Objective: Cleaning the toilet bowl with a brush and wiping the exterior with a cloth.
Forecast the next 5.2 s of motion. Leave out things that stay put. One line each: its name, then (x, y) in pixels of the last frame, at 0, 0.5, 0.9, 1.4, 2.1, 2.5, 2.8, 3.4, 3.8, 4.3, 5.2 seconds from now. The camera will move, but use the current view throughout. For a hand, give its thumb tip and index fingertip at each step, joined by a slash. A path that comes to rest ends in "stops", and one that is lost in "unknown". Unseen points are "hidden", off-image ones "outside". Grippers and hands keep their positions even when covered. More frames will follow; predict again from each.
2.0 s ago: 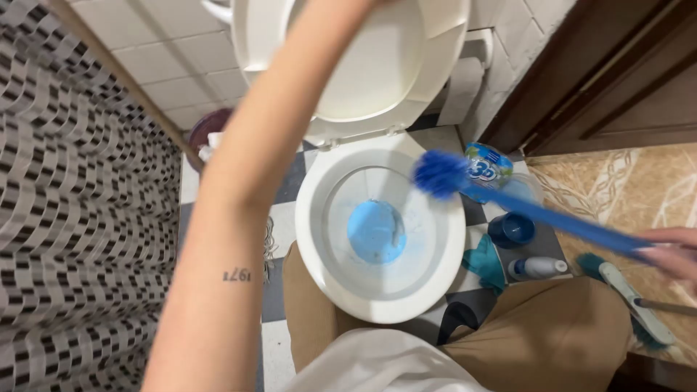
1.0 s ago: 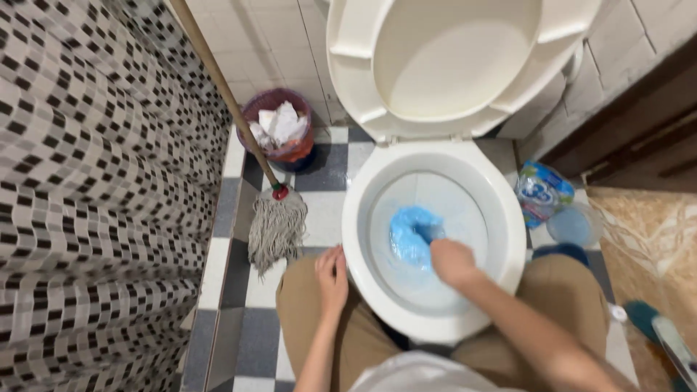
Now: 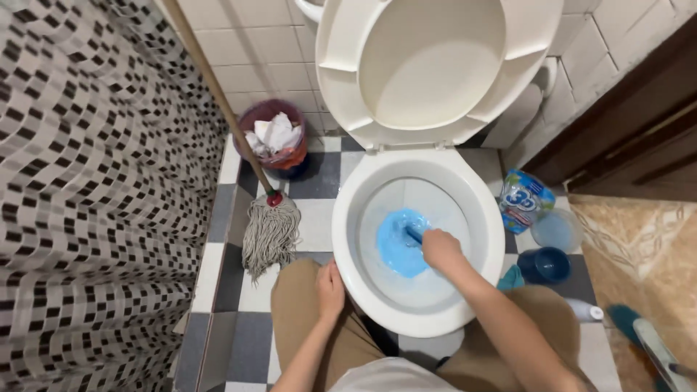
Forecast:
blue toilet brush: (415, 234) (417, 232) (414, 233) (440, 265) (397, 205) (408, 264) (408, 240) (411, 223) (406, 232) (416, 270) (414, 194)
left hand: (330, 260)/(338, 254) (369, 315)/(344, 271) (373, 322)/(342, 275) (364, 308)/(346, 272) (354, 301)/(347, 266) (354, 302)/(348, 267) (354, 304)/(347, 267) (349, 300)/(345, 265) stops
right hand: (428, 241)/(429, 243) (436, 235)/(437, 234) (434, 236)/(434, 237) (475, 265)/(473, 269) (448, 196)/(458, 204) (437, 244)/(453, 229) (435, 229)/(436, 236) (426, 225)/(428, 231) (425, 233)/(422, 237) (446, 250)/(448, 258) (434, 184)/(435, 189)

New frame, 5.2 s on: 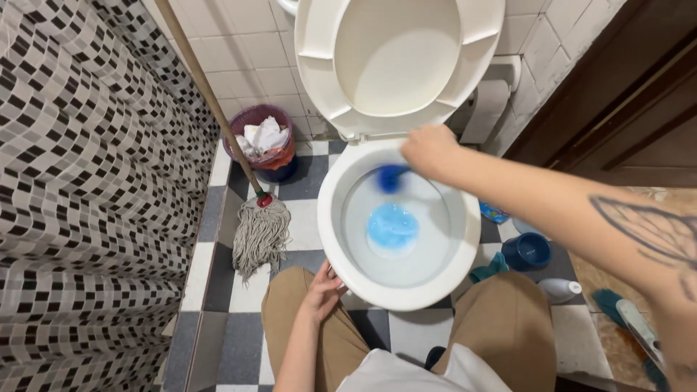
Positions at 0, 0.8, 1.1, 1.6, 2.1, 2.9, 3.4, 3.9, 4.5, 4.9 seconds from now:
blue toilet brush: (399, 172) (394, 228) (398, 229) (393, 230) (399, 222) (400, 232) (395, 230) (394, 228) (401, 242) (369, 238)
right hand: (417, 161)/(417, 166) (411, 241)/(404, 242) (414, 240)/(412, 245) (412, 244)/(407, 245) (414, 234)/(412, 235) (413, 243)/(411, 244) (412, 237)/(411, 240) (409, 238)/(408, 241) (414, 261)/(415, 264) (393, 275)/(390, 258)

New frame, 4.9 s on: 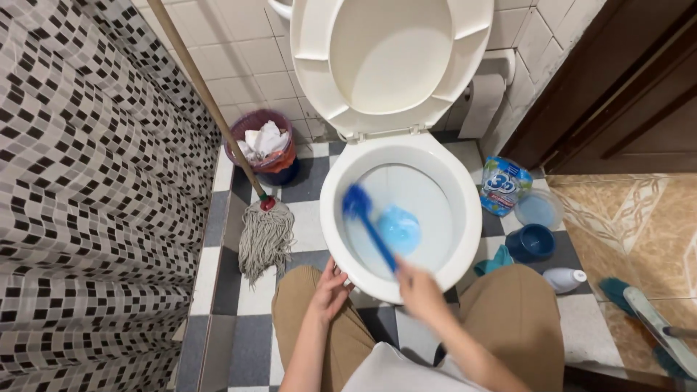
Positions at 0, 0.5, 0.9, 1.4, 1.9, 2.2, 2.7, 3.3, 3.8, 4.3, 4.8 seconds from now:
blue toilet brush: (375, 235) (384, 227) (376, 249) (431, 279) (395, 240) (421, 208) (448, 223) (453, 243) (407, 245) (407, 178) (398, 184)
right hand: (400, 270)/(396, 255) (399, 264)/(396, 249) (402, 276)/(393, 264) (487, 284)/(471, 278) (428, 250)/(418, 241) (428, 237)/(433, 231) (470, 261)/(484, 269) (469, 276)/(477, 286) (448, 252)/(435, 247) (446, 183)/(448, 190) (436, 177)/(441, 183)

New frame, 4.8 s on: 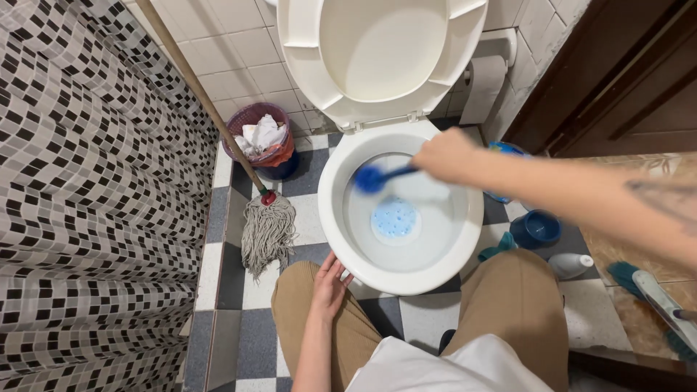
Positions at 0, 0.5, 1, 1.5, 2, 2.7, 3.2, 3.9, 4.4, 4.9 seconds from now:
blue toilet brush: (393, 173) (402, 208) (400, 216) (386, 264) (384, 215) (386, 229) (447, 266) (447, 238) (407, 205) (397, 209)
right hand: (432, 165)/(438, 171) (420, 223)/(414, 227) (419, 226)/(414, 228) (420, 293)/(414, 279) (406, 255)/(404, 256) (417, 256)/(412, 245) (495, 259)/(482, 267) (473, 218)/(468, 219) (425, 202)/(428, 202) (408, 216)/(408, 223)

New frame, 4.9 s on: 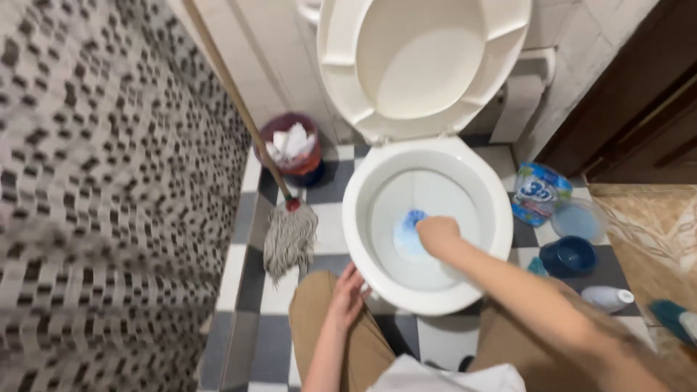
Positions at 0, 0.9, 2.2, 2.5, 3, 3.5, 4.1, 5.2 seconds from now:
blue toilet brush: (418, 220) (416, 215) (424, 254) (418, 237) (420, 238) (442, 214) (423, 228) (395, 180)
right hand: (430, 228)/(429, 234) (431, 227)/(432, 234) (444, 271)/(444, 261) (432, 260)/(436, 246) (431, 261)/(434, 248) (474, 212)/(474, 211) (448, 236)/(449, 238) (411, 168)/(421, 164)

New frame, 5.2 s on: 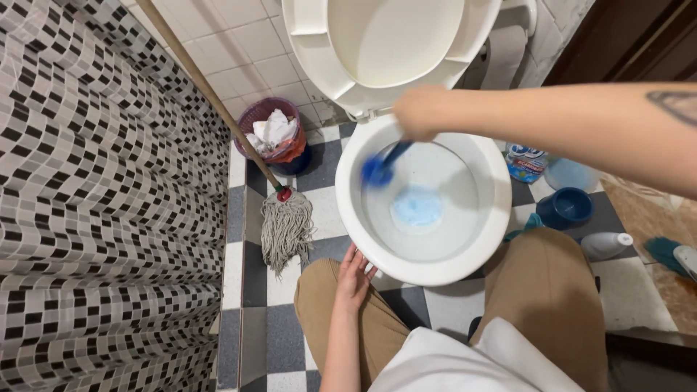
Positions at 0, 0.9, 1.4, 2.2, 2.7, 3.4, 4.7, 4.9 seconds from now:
blue toilet brush: (393, 156) (416, 245) (417, 194) (414, 198) (495, 166) (483, 173) (417, 224) (428, 136)
right hand: (409, 141)/(418, 136) (457, 264)/(449, 263) (445, 221)/(442, 232) (448, 221)/(445, 220) (535, 134)/(548, 131) (512, 149)/(519, 154) (422, 190)/(428, 194) (422, 116)/(429, 120)

